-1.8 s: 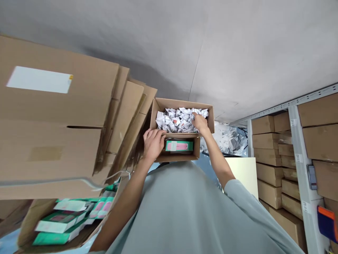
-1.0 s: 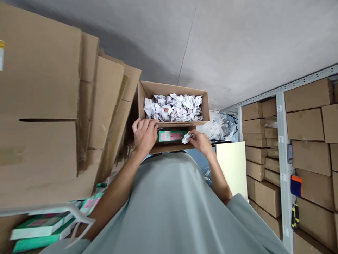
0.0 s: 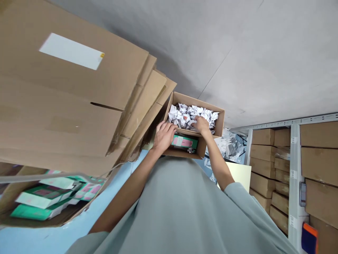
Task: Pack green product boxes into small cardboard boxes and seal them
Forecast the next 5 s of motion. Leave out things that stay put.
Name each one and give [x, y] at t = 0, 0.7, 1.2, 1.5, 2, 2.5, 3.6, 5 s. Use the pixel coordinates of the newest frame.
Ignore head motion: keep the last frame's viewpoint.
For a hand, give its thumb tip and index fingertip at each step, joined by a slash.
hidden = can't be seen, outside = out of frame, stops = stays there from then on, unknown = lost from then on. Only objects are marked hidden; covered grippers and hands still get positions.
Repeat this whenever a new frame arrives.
small cardboard box: [184, 145] [184, 146] [185, 144] [187, 145] [200, 154] [229, 196] [252, 226] [248, 219]
crumpled paper ball: [191, 150] [191, 150] [191, 150] [194, 151] [205, 162] [221, 205] [242, 230] hidden
crumpled paper ball: [194, 123] [184, 146] [182, 148] [183, 149] [196, 159] [218, 193] [244, 218] hidden
left hand: [175, 130]/[179, 128] [175, 131]/[179, 128] [163, 140]/[158, 131] [161, 144]/[157, 144] [177, 147]/[172, 147] [212, 171]/[208, 167] [247, 200]/[243, 196] [242, 203]/[241, 200]
right hand: [194, 124]/[195, 120] [186, 146]/[189, 142] [206, 151]/[207, 151] [205, 152]/[204, 154] [215, 162]/[214, 165] [233, 220]/[228, 225] [244, 242]/[241, 244] [241, 233]/[240, 230]

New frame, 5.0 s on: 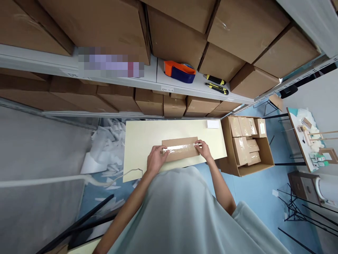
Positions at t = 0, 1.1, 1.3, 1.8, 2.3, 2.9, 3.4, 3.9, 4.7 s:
orange and blue tape dispenser: [180, 72] [180, 72] [180, 72] [180, 72] [174, 69] [178, 121] [179, 149] [176, 160] [176, 170]
left hand: [168, 151]/[166, 149] [165, 150]/[164, 148] [165, 150]/[165, 147] [175, 109]/[176, 108] [169, 101]/[174, 101] [176, 139]/[174, 134] [178, 161]/[178, 158] [161, 162]/[163, 156] [159, 171]/[165, 165]
right hand: [196, 145]/[195, 144] [196, 146]/[194, 144] [196, 146]/[194, 143] [195, 106]/[195, 100] [185, 78]/[181, 69] [184, 130]/[184, 124] [178, 156]/[178, 152] [180, 167]/[182, 162] [182, 177]/[186, 171]

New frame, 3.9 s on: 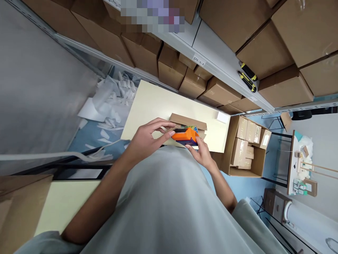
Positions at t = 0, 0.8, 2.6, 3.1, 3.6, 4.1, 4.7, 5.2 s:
orange and blue tape dispenser: [185, 136] [183, 146] [198, 129] [201, 130] [200, 130] [200, 130] [208, 132] [219, 135]
left hand: [175, 131]/[176, 127] [168, 140]/[173, 137] [158, 119]/[157, 121] [166, 120]/[166, 123] [168, 120]/[164, 118] [185, 140]/[182, 113] [188, 134]/[182, 116] [190, 132]/[179, 115]
right hand: [185, 145]/[187, 142] [184, 155]/[189, 151] [196, 131]/[201, 132] [201, 133]/[204, 133] [200, 134]/[204, 134] [201, 134]/[204, 134] [210, 135]/[212, 135] [222, 137]/[223, 138]

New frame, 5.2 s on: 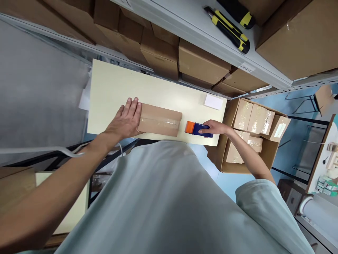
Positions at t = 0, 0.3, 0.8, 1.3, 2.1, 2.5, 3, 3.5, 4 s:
orange and blue tape dispenser: [199, 129] [196, 128] [195, 130] [189, 133] [157, 133] [157, 127] [154, 35] outside outside
left hand: [154, 128]/[139, 104] [157, 128]/[139, 104] [155, 131]/[140, 104] [126, 135]/[138, 134] [51, 146]/[77, 143] [77, 146]/[105, 139] [115, 91]/[117, 40] [141, 20]/outside [126, 65]/[119, 32]
right hand: [198, 134]/[204, 134] [195, 132]/[201, 133] [193, 133]/[195, 134] [183, 139]/[190, 140] [144, 142]/[157, 143] [141, 137]/[155, 135] [139, 56]/[142, 44] outside outside

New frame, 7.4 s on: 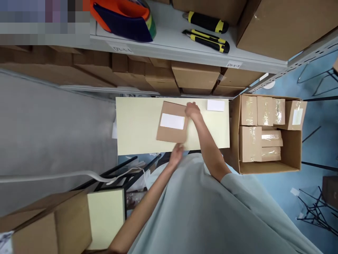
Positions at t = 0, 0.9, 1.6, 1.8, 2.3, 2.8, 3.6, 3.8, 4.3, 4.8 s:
white adhesive label: [215, 105] [215, 105] [215, 105] [215, 105] [215, 105] [216, 106] [197, 102] stops
left hand: [187, 143]/[186, 140] [162, 122]/[158, 124] [169, 115]/[165, 110] [200, 111]/[201, 108] [220, 111]/[222, 109] [219, 107]/[220, 108] [194, 105]/[191, 101] [197, 104]/[193, 98] [197, 106]/[197, 101] [193, 102]/[193, 98]
right hand: [181, 111]/[184, 105] [189, 128]/[194, 113] [187, 124]/[194, 106] [205, 116]/[216, 104] [221, 112]/[227, 108] [220, 114]/[225, 110] [208, 110]/[207, 108] stops

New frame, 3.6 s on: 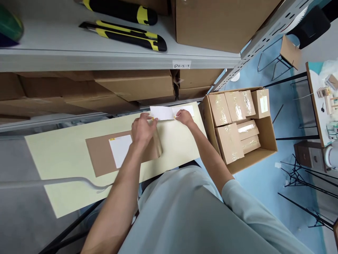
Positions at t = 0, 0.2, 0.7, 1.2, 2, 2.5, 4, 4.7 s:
white adhesive label: [162, 113] [162, 112] [165, 112] [163, 112] [134, 175] [135, 196] [125, 205] outside
left hand: [155, 119]/[151, 115] [159, 117]/[153, 110] [161, 119]/[159, 112] [153, 117]/[152, 111] [108, 194]/[111, 175] [86, 230]/[103, 193] [102, 243]/[116, 231] outside
right hand: [177, 118]/[176, 117] [176, 119]/[176, 117] [175, 119]/[176, 117] [175, 119]/[176, 118] [175, 119]/[176, 118] [147, 182]/[150, 175] [130, 200]/[137, 182] outside/[64, 252]

